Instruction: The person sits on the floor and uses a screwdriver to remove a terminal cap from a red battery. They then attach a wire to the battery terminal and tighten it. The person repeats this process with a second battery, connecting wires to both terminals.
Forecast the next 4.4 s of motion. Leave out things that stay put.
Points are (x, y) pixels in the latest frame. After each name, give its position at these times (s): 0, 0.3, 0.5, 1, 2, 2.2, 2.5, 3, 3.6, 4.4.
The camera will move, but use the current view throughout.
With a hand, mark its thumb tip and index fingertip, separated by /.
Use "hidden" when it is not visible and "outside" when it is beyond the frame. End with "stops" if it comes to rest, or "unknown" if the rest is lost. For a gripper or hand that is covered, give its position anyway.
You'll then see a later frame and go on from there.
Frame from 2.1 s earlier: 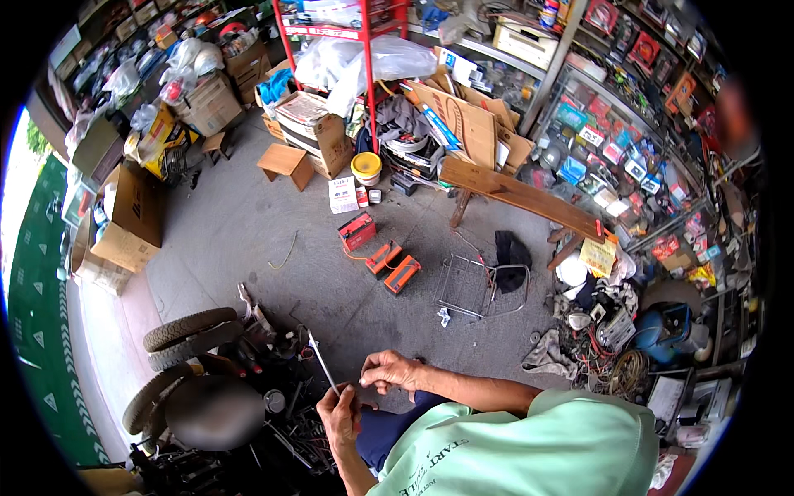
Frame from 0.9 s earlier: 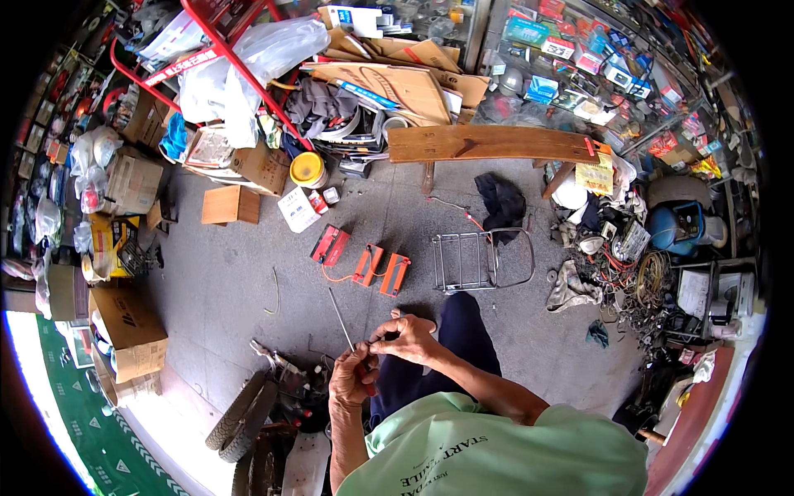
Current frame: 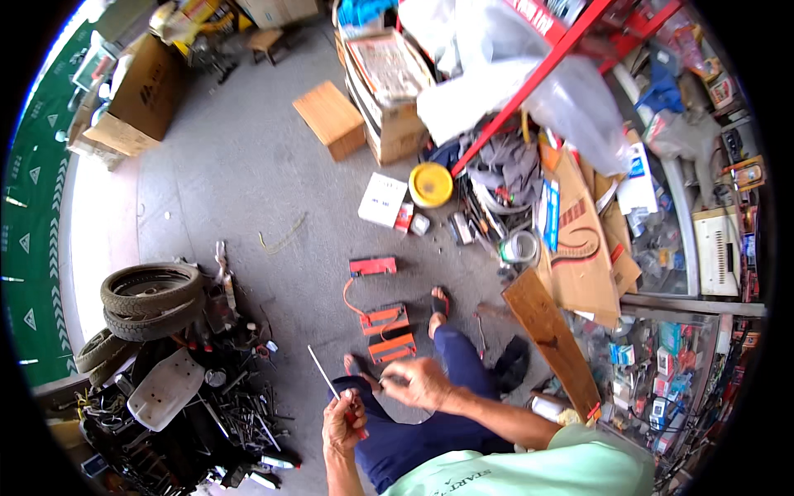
red-handled screwdriver: (333, 387) (345, 346) (332, 328) (354, 336) (305, 330) (295, 331) (285, 344) (266, 359) (313, 342) (332, 336)
orange wire with red and black terminal caps: (483, 340) (483, 340) (483, 340) (483, 340) (483, 340) (483, 340) (483, 340) (476, 365) (448, 303) (379, 358)
small metal terminal screw: hidden (440, 277) (429, 279) (399, 344) (508, 301) (526, 291) (526, 291) (526, 291) hidden hidden
left hand: (346, 392)/(354, 396) (355, 345)/(357, 354) (343, 326)/(349, 335) (369, 337)/(374, 341) (302, 320)/(307, 314) (295, 323)/(299, 318) (284, 336)/(287, 329) (265, 351)/(267, 345) (315, 338)/(317, 335) (335, 335)/(339, 331)
right hand: (387, 379)/(389, 373) (434, 274)/(437, 271) (415, 273)/(415, 268) (390, 328)/(383, 318) (458, 307)/(457, 310) (480, 336)/(482, 338) (476, 345)/(482, 343) (468, 356)/(471, 358) (452, 287)/(454, 285) (403, 372)/(394, 373)

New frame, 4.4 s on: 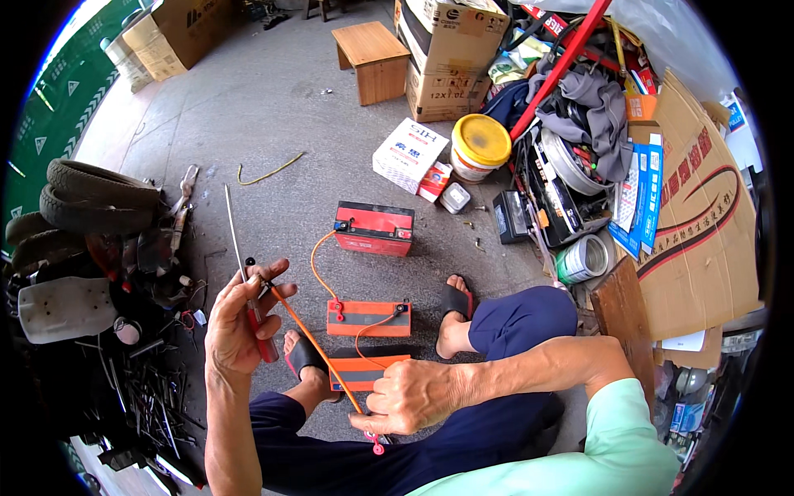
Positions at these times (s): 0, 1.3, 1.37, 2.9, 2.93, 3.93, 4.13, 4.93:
red-handled screwdriver: (243, 279) (331, 285) (324, 286) (326, 293) (325, 293) (325, 280) (330, 285) (333, 284)
orange wire with red and black terminal caps: (318, 350) (337, 341) (333, 342) (373, 330) (373, 331) (272, 348) (274, 350) (267, 351)
small metal terminal screw: hidden hidden hidden (616, 306) (612, 305) (370, 275) (370, 286) (368, 300)
left hand: (251, 279)/(264, 275) (339, 310)/(349, 308) (338, 309)/(348, 307) (344, 298)/(344, 298) (344, 299)/(346, 296) (343, 294)/(347, 288) (351, 298)/(352, 295) (348, 301)/(350, 295)
right hand: (380, 417)/(357, 413) (344, 278)/(340, 291) (342, 281)/(342, 290) (629, 307)/(633, 300) (639, 302)/(641, 296) (378, 270)/(361, 273) (373, 288)/(359, 285) (374, 300)/(362, 295)

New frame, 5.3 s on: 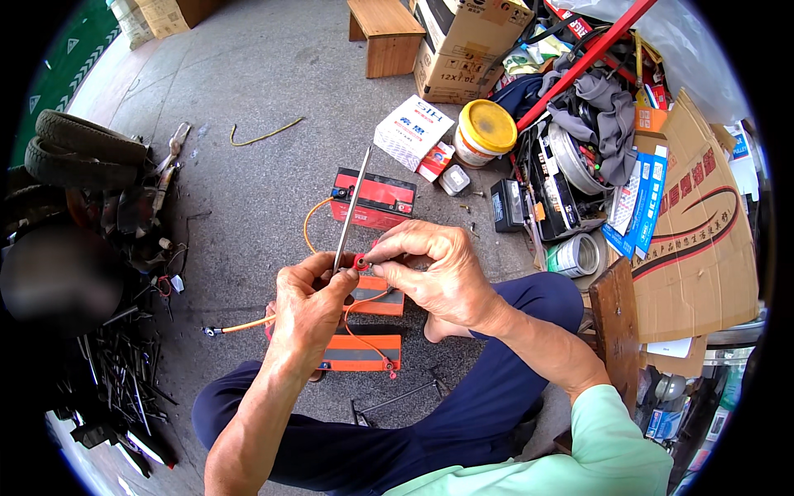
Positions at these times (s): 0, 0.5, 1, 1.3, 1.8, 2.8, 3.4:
red-handled screwdriver: (340, 252) (342, 247) (363, 224) (373, 217) (361, 239) (460, 163) (414, 233)
orange wire with red and black terminal caps: (266, 321) (264, 319) (293, 288) (305, 274) (292, 312) (308, 310) (236, 309)
small metal terminal screw: (367, 263) hidden hidden hidden hidden (405, 292) (307, 219)
left hand: (356, 272)/(358, 264) (355, 272)/(360, 265) (371, 245)/(368, 243) (380, 240)/(380, 230) (377, 253)/(380, 251) (396, 296)/(392, 286) (302, 226)/(303, 225)
right hand: (382, 267)/(374, 257) (384, 271)/(378, 262) (394, 244)/(398, 237) (400, 235)/(409, 214) (395, 239)/(403, 217) (496, 107)/(476, 131) (423, 246)/(400, 220)

